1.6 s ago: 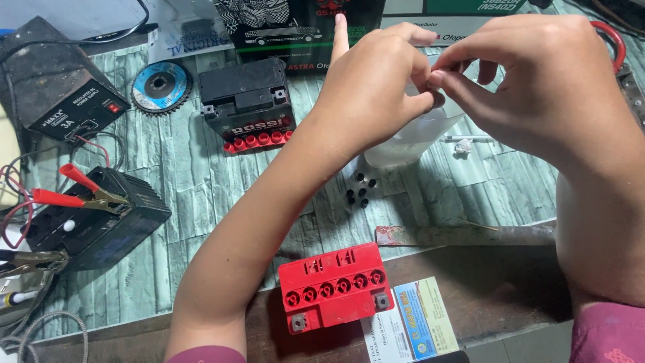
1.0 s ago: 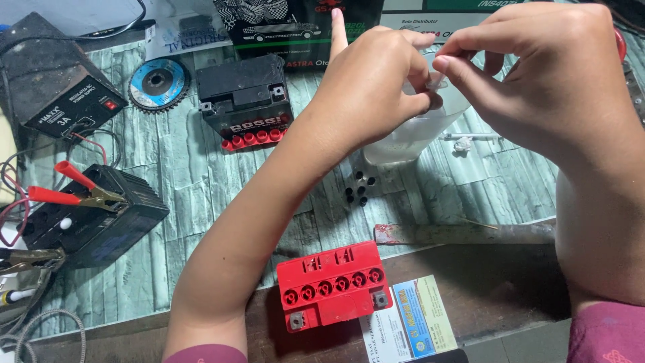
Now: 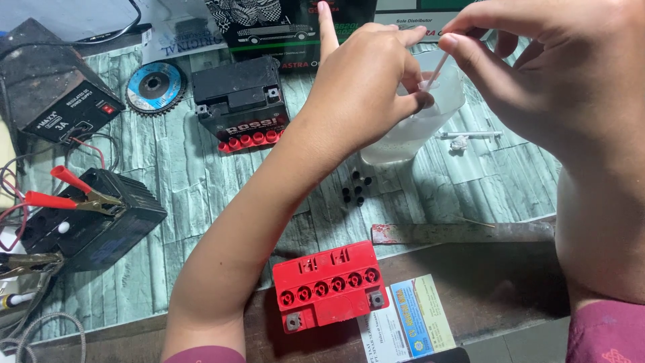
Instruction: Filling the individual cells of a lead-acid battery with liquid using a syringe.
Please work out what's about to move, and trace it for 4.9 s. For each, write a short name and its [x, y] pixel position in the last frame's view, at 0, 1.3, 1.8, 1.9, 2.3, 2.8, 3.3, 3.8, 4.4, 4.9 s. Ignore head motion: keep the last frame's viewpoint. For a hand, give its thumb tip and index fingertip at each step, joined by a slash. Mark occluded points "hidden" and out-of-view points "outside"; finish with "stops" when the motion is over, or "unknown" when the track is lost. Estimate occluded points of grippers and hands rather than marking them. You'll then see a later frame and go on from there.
thin clear syringe with white plunger: [428, 84] [427, 86] [454, 63] [457, 62] [459, 70] [463, 72] [463, 74] [530, 66] [567, 55] [523, 76]
left hand: [429, 97]/[420, 104] [430, 104]/[415, 108] [449, 82]/[437, 83] [449, 81]/[439, 83] [451, 88]/[439, 89] [464, 90]/[441, 94] [453, 93]/[440, 91] [474, 88]/[457, 62] [305, 262]/[314, 215] outside/[279, 247]
right hand: [439, 29]/[452, 42] [471, 5]/[474, 5] outside outside/[584, 10] outside/[473, 33] outside/[457, 57] outside/[456, 65] outside/[512, 56] outside/[570, 44] outside/[528, 68]

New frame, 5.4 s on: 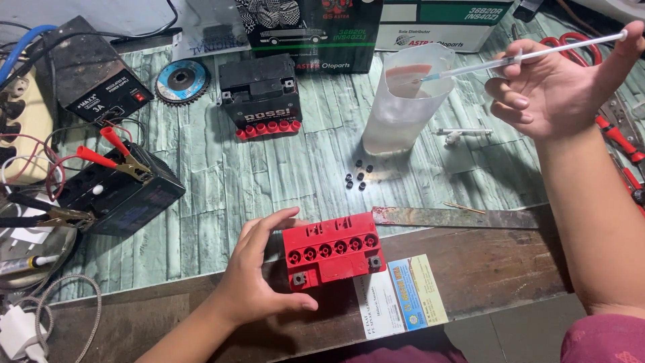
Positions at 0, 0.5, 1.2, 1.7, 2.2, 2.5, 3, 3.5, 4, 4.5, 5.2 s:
thin clear syringe with white plunger: [512, 59] [513, 63] [508, 70] [504, 73] [510, 70] [513, 69] [509, 66] [501, 74] [510, 67] [502, 73] [535, 68]
left hand: [315, 308]/[295, 212] [324, 302]/[304, 229] [324, 298]/[305, 228] stops
right hand: [632, 34]/[507, 55] [623, 48]/[507, 59] [616, 56]/[508, 64] [614, 61]/[507, 67] [615, 62]/[508, 67] [614, 61]/[516, 66] [605, 67]/[507, 65] [602, 70]/[505, 68] [600, 67]/[509, 62] [599, 68]/[510, 65] [544, 64]/[525, 61]

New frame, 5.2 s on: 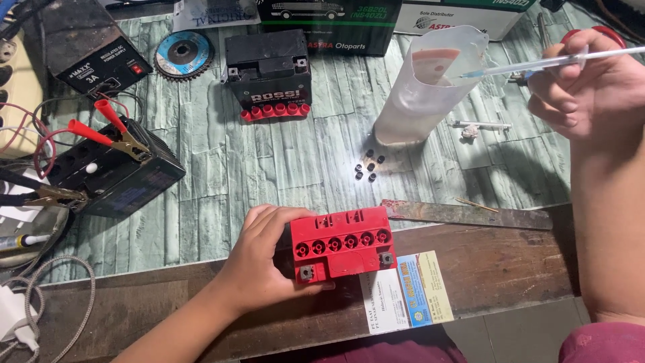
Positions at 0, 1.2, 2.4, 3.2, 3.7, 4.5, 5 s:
thin clear syringe with white plunger: [574, 58] [548, 61] [410, 228] [333, 259] [350, 247] [339, 250] [337, 252]
right hand: [584, 55]/[565, 50] [564, 53]/[551, 52] [474, 186]/[413, 215] [360, 249]/[345, 258] [384, 240]/[363, 253] [377, 253]/[355, 256] [368, 261]/[360, 265]

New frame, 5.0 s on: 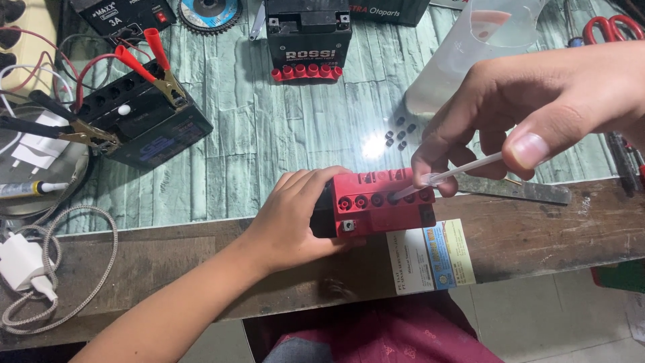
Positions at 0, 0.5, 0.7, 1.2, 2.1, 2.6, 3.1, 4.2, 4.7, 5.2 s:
right hand: [511, 161]/[433, 205] [499, 155]/[429, 193] [496, 156]/[427, 190] [489, 156]/[424, 186] [503, 163]/[430, 195] [498, 155]/[430, 189] [506, 152]/[431, 188] [499, 156]/[431, 189] [497, 163]/[433, 191] [504, 168]/[437, 195]

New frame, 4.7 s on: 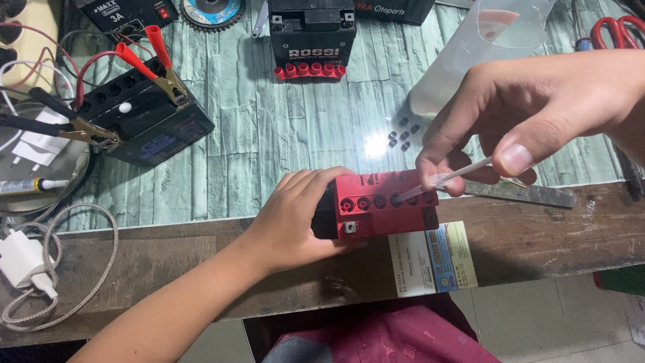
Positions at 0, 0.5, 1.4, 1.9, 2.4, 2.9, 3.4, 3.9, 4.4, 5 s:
right hand: [503, 167]/[436, 193] [510, 171]/[440, 197] [505, 161]/[436, 191] [500, 160]/[437, 189] [499, 145]/[432, 183] [500, 166]/[433, 189] [495, 148]/[436, 188] [490, 160]/[438, 190] [491, 156]/[437, 190] [484, 166]/[435, 191]

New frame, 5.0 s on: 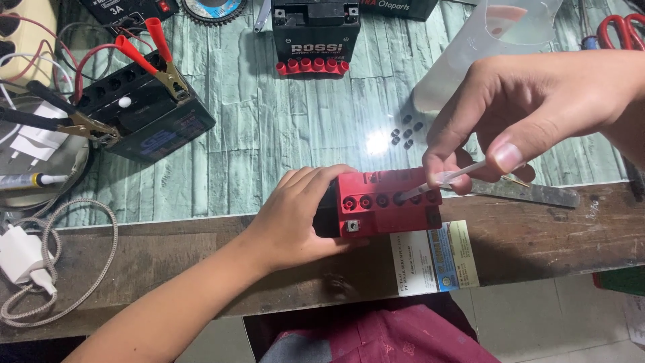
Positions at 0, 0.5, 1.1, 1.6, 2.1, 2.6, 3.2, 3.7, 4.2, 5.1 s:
thin clear syringe with white plunger: [440, 179] [445, 178] [453, 171] [451, 174] [448, 174] [444, 174] stops
right hand: [493, 165]/[440, 190] [500, 166]/[447, 195] [517, 144]/[449, 184] [504, 159]/[446, 188] [496, 162]/[447, 186] [504, 149]/[442, 185] [490, 159]/[442, 186] [488, 163]/[442, 184] [492, 160]/[438, 183] [481, 163]/[440, 185]

